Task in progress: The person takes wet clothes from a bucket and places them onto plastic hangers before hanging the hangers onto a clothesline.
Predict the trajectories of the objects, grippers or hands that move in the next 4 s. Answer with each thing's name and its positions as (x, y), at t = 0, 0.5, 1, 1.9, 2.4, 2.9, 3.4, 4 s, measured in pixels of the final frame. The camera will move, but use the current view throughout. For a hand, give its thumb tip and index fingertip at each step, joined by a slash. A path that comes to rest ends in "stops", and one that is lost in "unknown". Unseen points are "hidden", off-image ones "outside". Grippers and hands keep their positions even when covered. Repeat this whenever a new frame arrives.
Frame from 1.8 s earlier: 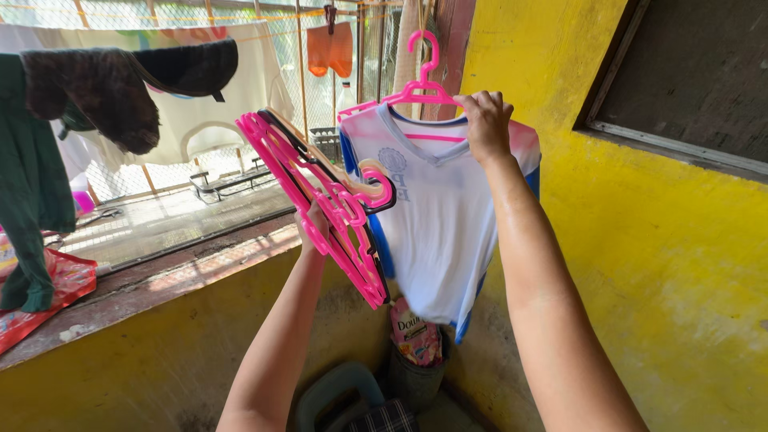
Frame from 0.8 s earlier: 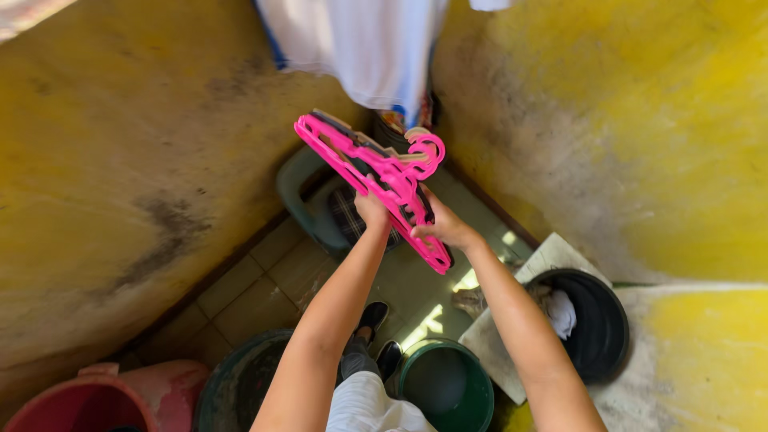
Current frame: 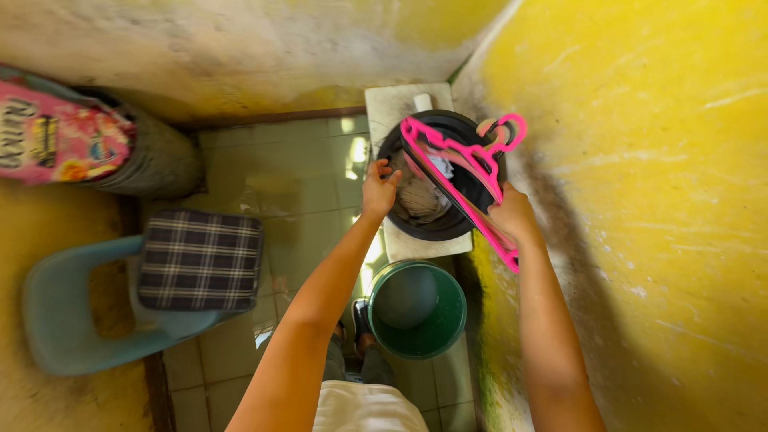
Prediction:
bunch of plastic hangers: (466, 178) (462, 167) (458, 184) (427, 288) stops
large white tank top: (432, 170) (424, 204) (424, 205) (411, 147) (255, 259) (194, 215) (139, 219) (35, 351)
pink plastic hanger: hidden hidden (470, 156) (609, 21) (379, 31) outside outside outside
left hand: (399, 173)/(385, 163) (411, 215)/(412, 198) (425, 201)/(425, 200) (262, 159)/(265, 171) (265, 147)/(278, 103) (176, 169)/(119, 134) (50, 178)/(109, 178) (41, 192)/(46, 177)
right hand: (494, 205)/(499, 191) (485, 192)/(493, 165) (486, 177)/(487, 166) (581, 82)/(568, 73) (346, 128)/(353, 122) (200, 31)/(201, 43) (167, 24)/(176, 6) (104, 201)/(49, 151)

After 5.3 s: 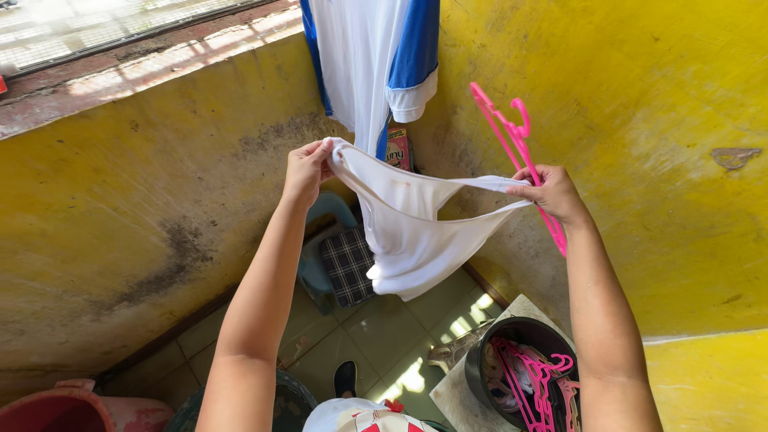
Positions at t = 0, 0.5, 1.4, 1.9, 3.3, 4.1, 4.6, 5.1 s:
large white tank top: (414, 234) (363, 234) (384, 228) (374, 233) (406, 230) (331, 77) (371, 44) (344, 159)
pink plastic hanger: (518, 156) (483, 186) (479, 127) (399, 176) (423, 156) outside outside outside
left hand: (330, 140)/(340, 142) (379, 182)/(372, 155) (398, 158)/(390, 135) (331, 163)/(331, 161) (359, 149)/(363, 140) outside outside (440, 46)/(454, 13)
right hand: (511, 188)/(514, 183) (520, 190)/(533, 208) (380, 239)/(396, 237) (482, 195)/(473, 198) (483, 172)/(486, 162) outside outside (498, 85)/(528, 48)

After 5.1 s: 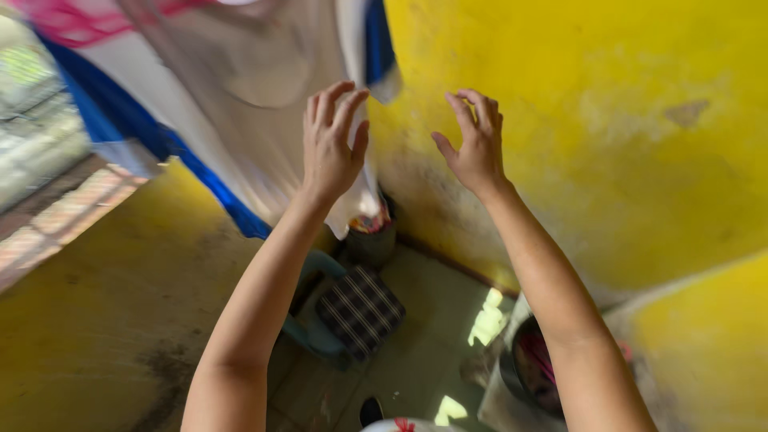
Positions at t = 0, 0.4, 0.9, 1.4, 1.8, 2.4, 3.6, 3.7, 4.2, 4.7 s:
bunch of plastic hangers: (540, 362) (540, 362) (540, 362) (630, 368) (576, 394) stops
small white tank top: hidden hidden hidden (510, 381) (518, 380) (581, 366) (468, 298) (459, 289) (466, 310) (433, 330)
pink plastic hanger: hidden hidden (568, 390) (591, 384) (591, 389) (628, 381) (563, 239) (589, 220) (531, 206) (509, 218)
left hand: (363, 123)/(364, 93) (511, 321)/(522, 309) (524, 388)/(522, 381) (516, 377)/(516, 367) (523, 380)/(520, 367) (549, 327)/(556, 318) (407, 288)/(400, 290) (380, 294)/(376, 292) (434, 317)/(439, 287) (441, 308)/(440, 297)
right hand: (435, 134)/(450, 94) (566, 344)/(575, 333) (567, 400)/(567, 397) (605, 395)/(608, 384) (609, 412)/(615, 410) (618, 407)/(612, 410) (536, 286)/(544, 274) (541, 271)/(548, 264) (520, 253)/(525, 254) (486, 268)/(484, 270)

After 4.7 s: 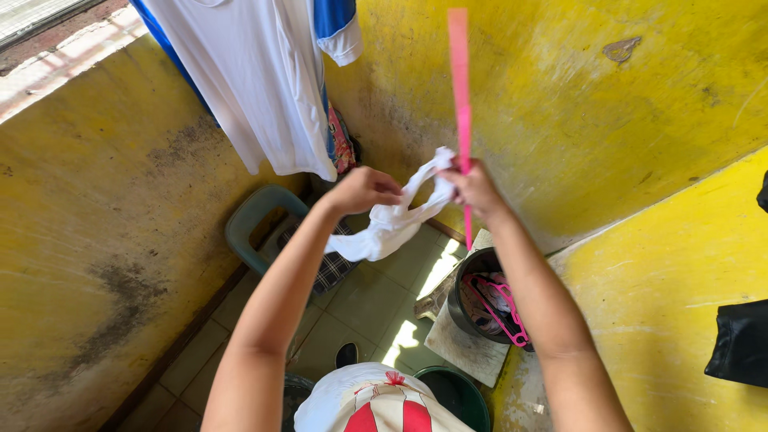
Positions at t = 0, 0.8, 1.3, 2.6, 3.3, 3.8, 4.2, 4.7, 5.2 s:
small white tank top: (390, 222) (400, 222) (422, 207) (426, 191) (381, 222) (391, 225) (409, 214) (371, 217) (411, 215)
pink plastic hanger: (463, 130) (460, 147) (483, 153) (571, 122) (492, 198) (467, 162) (493, 128) (477, 109) (401, 154)
left hand: (398, 199)/(399, 194) (402, 157)/(425, 165) (383, 137)/(393, 145) (390, 137)/(388, 127) (410, 159)/(417, 137) (420, 158)/(415, 156) (416, 151)/(417, 142) (402, 143)/(402, 141) (341, 169)/(343, 166)
right hand: (439, 171)/(438, 174) (444, 188)/(444, 187) (464, 177)/(479, 168) (520, 168)/(515, 160) (519, 208)/(512, 216) (500, 179)/(518, 173) (421, 212)/(417, 219) (388, 222)/(382, 225) (484, 185)/(483, 187)

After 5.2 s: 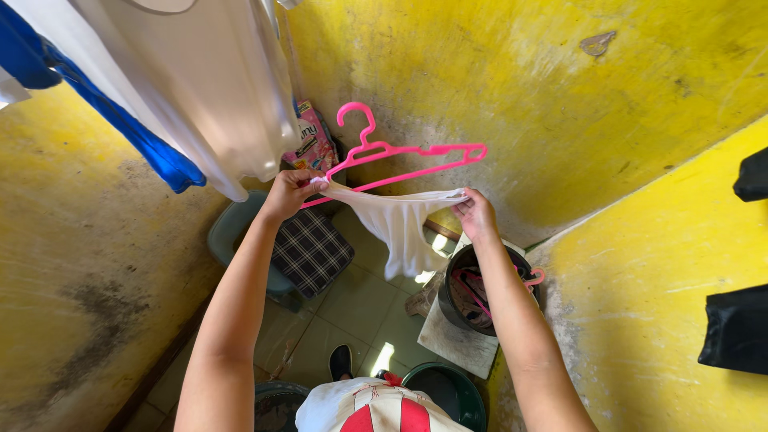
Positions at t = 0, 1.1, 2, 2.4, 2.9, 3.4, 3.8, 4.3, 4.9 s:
small white tank top: (398, 226) (415, 239) (452, 244) (468, 236) (492, 225) (479, 227) (426, 222) (305, 191) (228, 84)
pink plastic hanger: (384, 166) (428, 186) (486, 191) (528, 170) (539, 169) (538, 164) (461, 154) (287, 91) outside
left hand: (325, 185)/(327, 181) (368, 185)/(372, 172) (432, 181)/(433, 173) (546, 227)/(555, 210) (560, 232)/(562, 226) (481, 161)/(469, 160) (396, 151)/(378, 127) (224, 99)/(206, 90) outside
right hand: (468, 190)/(468, 191) (486, 195)/(484, 185) (529, 205)/(536, 198) (566, 191)/(570, 196) (571, 190)/(576, 190) (580, 174)/(589, 168) (484, 149)/(489, 141) (329, 73)/(333, 65) outside

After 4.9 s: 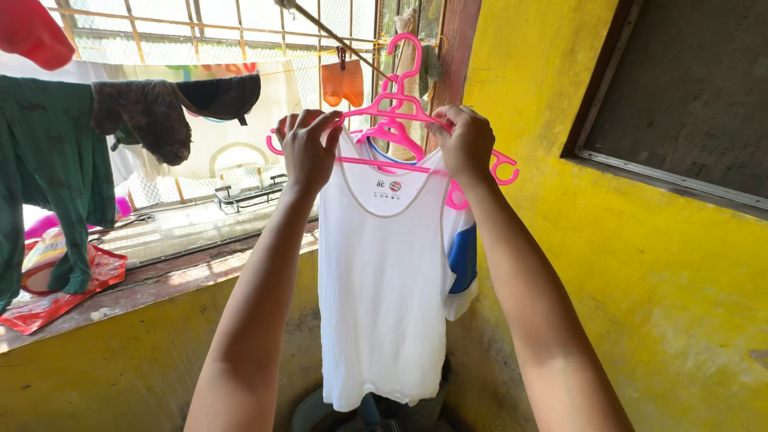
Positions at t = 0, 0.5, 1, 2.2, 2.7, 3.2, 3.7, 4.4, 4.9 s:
small white tank top: (384, 276) (391, 250) (391, 348) stops
pink plastic hanger: hidden hidden hidden outside outside outside outside outside (613, 426)
left hand: (339, 128)/(339, 116) (353, 149)/(343, 121) (552, 344)/(563, 316) outside outside outside outside (525, 408)/(520, 406) (534, 430)/outside
right hand: (425, 125)/(438, 116) (431, 148)/(439, 124) (579, 384)/(599, 370) outside outside outside outside outside outside

